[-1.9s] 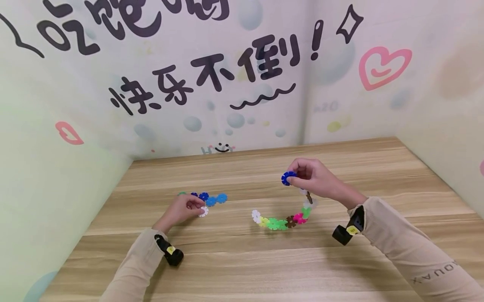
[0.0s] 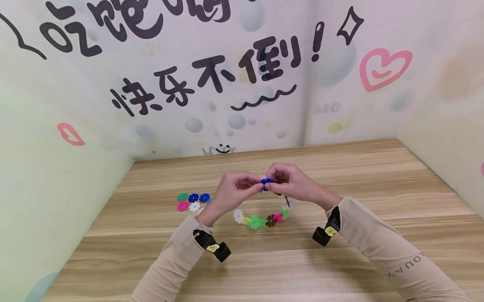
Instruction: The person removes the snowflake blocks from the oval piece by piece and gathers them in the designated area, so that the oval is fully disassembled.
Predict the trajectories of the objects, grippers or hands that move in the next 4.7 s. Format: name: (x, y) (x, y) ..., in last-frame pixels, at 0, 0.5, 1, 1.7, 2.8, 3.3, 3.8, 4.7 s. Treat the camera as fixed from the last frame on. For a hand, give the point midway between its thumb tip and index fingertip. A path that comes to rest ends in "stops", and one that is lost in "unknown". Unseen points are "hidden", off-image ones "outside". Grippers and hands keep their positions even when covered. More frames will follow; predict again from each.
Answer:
dark blue snowflake block: (267, 185) (258, 174) (259, 176) (257, 182) (257, 180) (220, 186) (195, 189) (170, 208)
brown snowflake block: hidden (269, 176) (272, 177) (270, 182) (269, 180) (287, 170) (291, 173) (292, 176)
white snowflake block: hidden (279, 176) (281, 175) (280, 179) (280, 178) (300, 169) (304, 172) (304, 173)
multicolored snowflake block chain: (261, 223) (266, 221) (286, 228) (280, 231) (280, 226) (296, 222) (302, 223) (305, 225)
left hand: (261, 184) (253, 175) (256, 178) stops
right hand: (266, 185) (267, 178) (268, 179) (268, 185) (268, 183) (285, 173) (291, 177) (291, 178)

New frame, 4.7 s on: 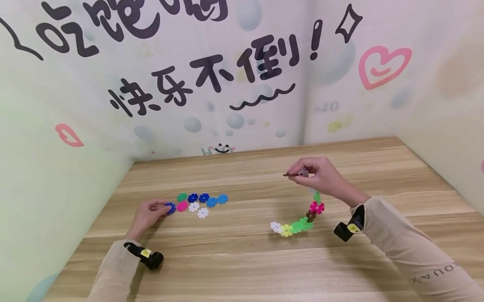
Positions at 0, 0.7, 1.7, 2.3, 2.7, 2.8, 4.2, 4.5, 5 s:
brown snowflake block: (290, 175) (291, 176) (274, 178) (263, 182) (262, 185) (261, 185) (261, 184) (260, 185) (256, 182)
white snowflake block: (303, 173) (303, 173) (287, 175) (275, 178) (273, 180) (273, 180) (271, 180) stops
multicolored snowflake block chain: (304, 225) (304, 226) (289, 228) (279, 232) (277, 236) (276, 236) (281, 230) (281, 234) (274, 232)
left hand: (170, 205) (169, 205) (207, 184) (252, 184) (258, 185) (258, 185) (262, 184) (260, 184) (256, 182)
right hand: (290, 178) (291, 179) (274, 181) (264, 184) (263, 185) (263, 185) (271, 181) stops

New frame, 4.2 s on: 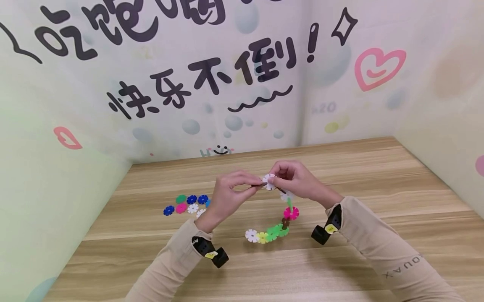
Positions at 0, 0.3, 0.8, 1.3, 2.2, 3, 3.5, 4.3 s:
brown snowflake block: (259, 185) (258, 186) (253, 183) (221, 178) (179, 204) (176, 219) stops
white snowflake block: (269, 181) (268, 182) (266, 181) (299, 171) (301, 178) (301, 180) (299, 181) (279, 188)
brown snowflake block: (281, 190) (280, 192) (276, 190) (307, 181) (310, 188) (310, 189) (307, 191) (289, 196)
white snowflake block: (287, 196) (287, 198) (284, 197) (314, 190) (315, 195) (316, 196) (314, 198) (297, 200)
multicolored snowflake block chain: (279, 231) (279, 234) (273, 232) (294, 225) (296, 226) (297, 228) (295, 228) (286, 228)
left hand: (260, 184) (258, 184) (254, 183) (223, 176) (180, 202) (177, 217) (180, 211) (232, 187)
right hand: (269, 182) (269, 182) (267, 182) (298, 170) (301, 179) (301, 181) (299, 183) (281, 189)

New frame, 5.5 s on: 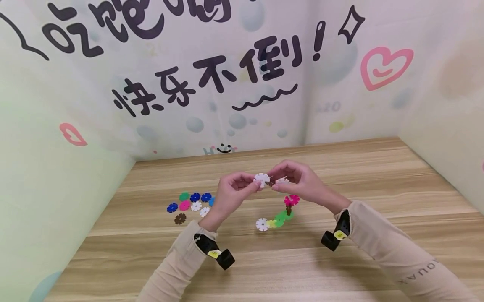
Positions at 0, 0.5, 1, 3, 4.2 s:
white snowflake block: (262, 180) (264, 185) (263, 189) (220, 179) (192, 216)
brown snowflake block: (273, 183) (276, 187) (275, 188) (310, 169) (303, 180)
white snowflake block: (282, 182) (286, 184) (285, 184) (323, 172) (317, 179)
multicolored snowflake block chain: (285, 216) (296, 218) (300, 216) (325, 207) (323, 216)
left hand: (259, 183) (261, 187) (264, 187) (224, 179) (190, 214)
right hand: (270, 182) (274, 189) (273, 190) (306, 174) (304, 183)

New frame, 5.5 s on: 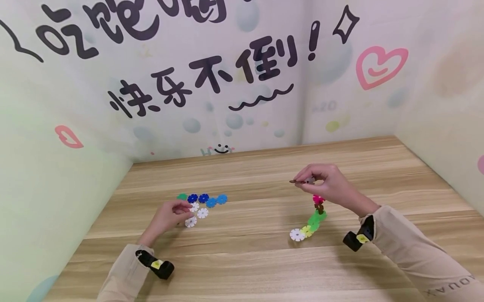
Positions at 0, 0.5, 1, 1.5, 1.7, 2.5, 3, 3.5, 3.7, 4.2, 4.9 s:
brown snowflake block: (296, 181) (280, 186) (265, 190) (264, 193) (263, 191) (260, 188) (262, 190) (227, 181) (214, 184) (206, 199) (214, 211)
white snowflake block: (309, 180) (291, 183) (278, 187) (275, 190) (274, 188) (273, 187) (274, 189) (301, 179) (303, 185) (302, 187) (301, 190)
multicolored snowflake block chain: (318, 217) (301, 222) (288, 228) (288, 230) (283, 227) (289, 221) (292, 224) (320, 217) (320, 220) (317, 221) (318, 224)
left hand: (193, 211) (224, 198) (257, 192) (261, 193) (260, 191) (259, 188) (264, 191) (233, 183) (215, 185) (208, 199) (212, 209)
right hand: (296, 185) (281, 189) (268, 193) (265, 195) (265, 190) (272, 187) (274, 190) (297, 182) (303, 184) (303, 187) (302, 191)

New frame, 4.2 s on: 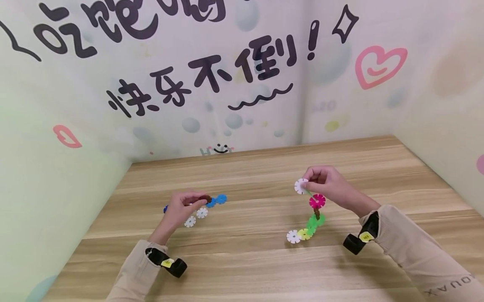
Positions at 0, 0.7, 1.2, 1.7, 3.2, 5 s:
brown snowflake block: (206, 199) (213, 211) (214, 212) (214, 214) hidden hidden
white snowflake block: (302, 186) (301, 190) (300, 191) (301, 191) (267, 194) hidden
multicolored snowflake block chain: (317, 221) (318, 223) (318, 224) (318, 224) (284, 221) hidden
left hand: (208, 199) (211, 208) (211, 210) (212, 207) (263, 193) unknown
right hand: (302, 187) (302, 190) (302, 191) (301, 191) (266, 194) unknown

